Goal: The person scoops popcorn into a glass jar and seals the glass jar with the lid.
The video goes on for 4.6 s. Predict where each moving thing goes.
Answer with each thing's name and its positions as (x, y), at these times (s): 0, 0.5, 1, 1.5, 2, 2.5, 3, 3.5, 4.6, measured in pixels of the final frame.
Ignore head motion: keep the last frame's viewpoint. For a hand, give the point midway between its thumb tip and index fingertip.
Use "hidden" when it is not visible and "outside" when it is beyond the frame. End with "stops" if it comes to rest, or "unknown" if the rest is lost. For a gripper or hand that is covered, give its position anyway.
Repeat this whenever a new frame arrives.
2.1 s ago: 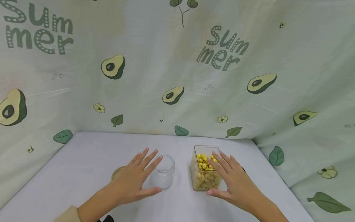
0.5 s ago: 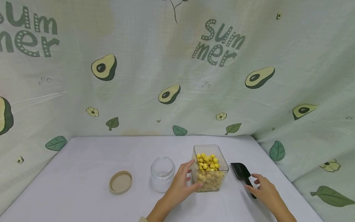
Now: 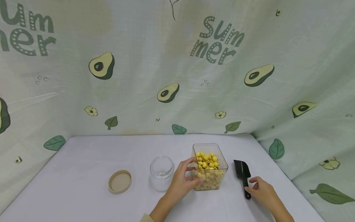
black plastic scoop: (243, 173) (243, 173) (243, 172) (244, 172) (245, 160) (235, 152) (226, 151) (222, 151) (213, 149)
right hand: (252, 189) (245, 190) (248, 188) (253, 189) (260, 177) (255, 163) (247, 152) (238, 151) (224, 143)

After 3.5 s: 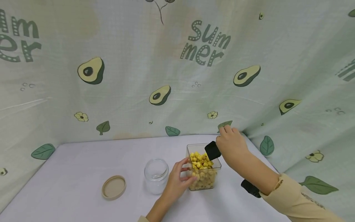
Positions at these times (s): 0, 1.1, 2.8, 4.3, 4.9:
black plastic scoop: (214, 150) (205, 149) (207, 160) stops
right hand: (229, 150) (216, 142) (219, 156) (220, 162) (222, 163)

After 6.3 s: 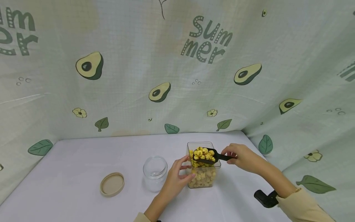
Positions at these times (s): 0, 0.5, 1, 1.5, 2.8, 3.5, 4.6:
black plastic scoop: (210, 156) (209, 154) (209, 153) (208, 152) (190, 153) (174, 155) (168, 156)
left hand: (193, 166) (193, 166) (184, 169) (149, 166) (148, 172) stops
right hand: (227, 161) (227, 160) (227, 159) (226, 158) (207, 158) (191, 159) (184, 155)

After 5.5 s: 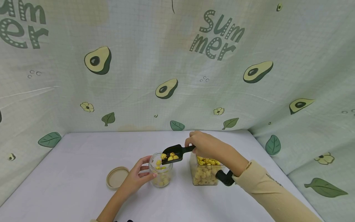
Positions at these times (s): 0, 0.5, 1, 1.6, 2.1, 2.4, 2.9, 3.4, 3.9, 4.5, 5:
black plastic scoop: (175, 153) (175, 153) (175, 153) (174, 153) (174, 153) (175, 152) (180, 148) (186, 146) (195, 145) (208, 144) (217, 144)
left hand: (154, 168) (155, 168) (155, 168) (154, 168) (154, 168) (155, 168) (155, 168) (156, 165) (176, 160) (195, 160) (199, 161)
right hand: (191, 152) (191, 152) (191, 150) (188, 149) (189, 148) (192, 150) (197, 150) (204, 149) (214, 150) (227, 149) (237, 147)

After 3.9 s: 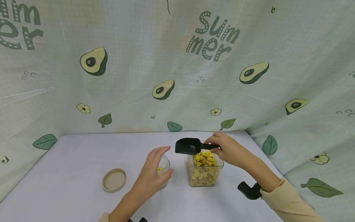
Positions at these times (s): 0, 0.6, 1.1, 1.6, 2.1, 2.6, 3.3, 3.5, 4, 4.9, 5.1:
black plastic scoop: (191, 146) (204, 144) (213, 145) (215, 145) (209, 147) (210, 146) (209, 147) (208, 148) (209, 148) (209, 153) (208, 154)
left hand: (172, 161) (192, 161) (195, 162) stops
right hand: (210, 151) (224, 150) (233, 147) (232, 144) (221, 144) (221, 142) (219, 142) (218, 143) (217, 142) (220, 148) (219, 151)

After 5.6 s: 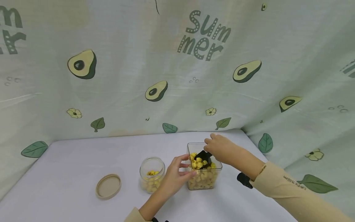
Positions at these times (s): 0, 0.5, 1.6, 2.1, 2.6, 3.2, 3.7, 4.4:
right hand: (215, 154) (216, 155) (216, 157) (217, 160) (219, 161) (217, 161) (219, 158) (223, 162)

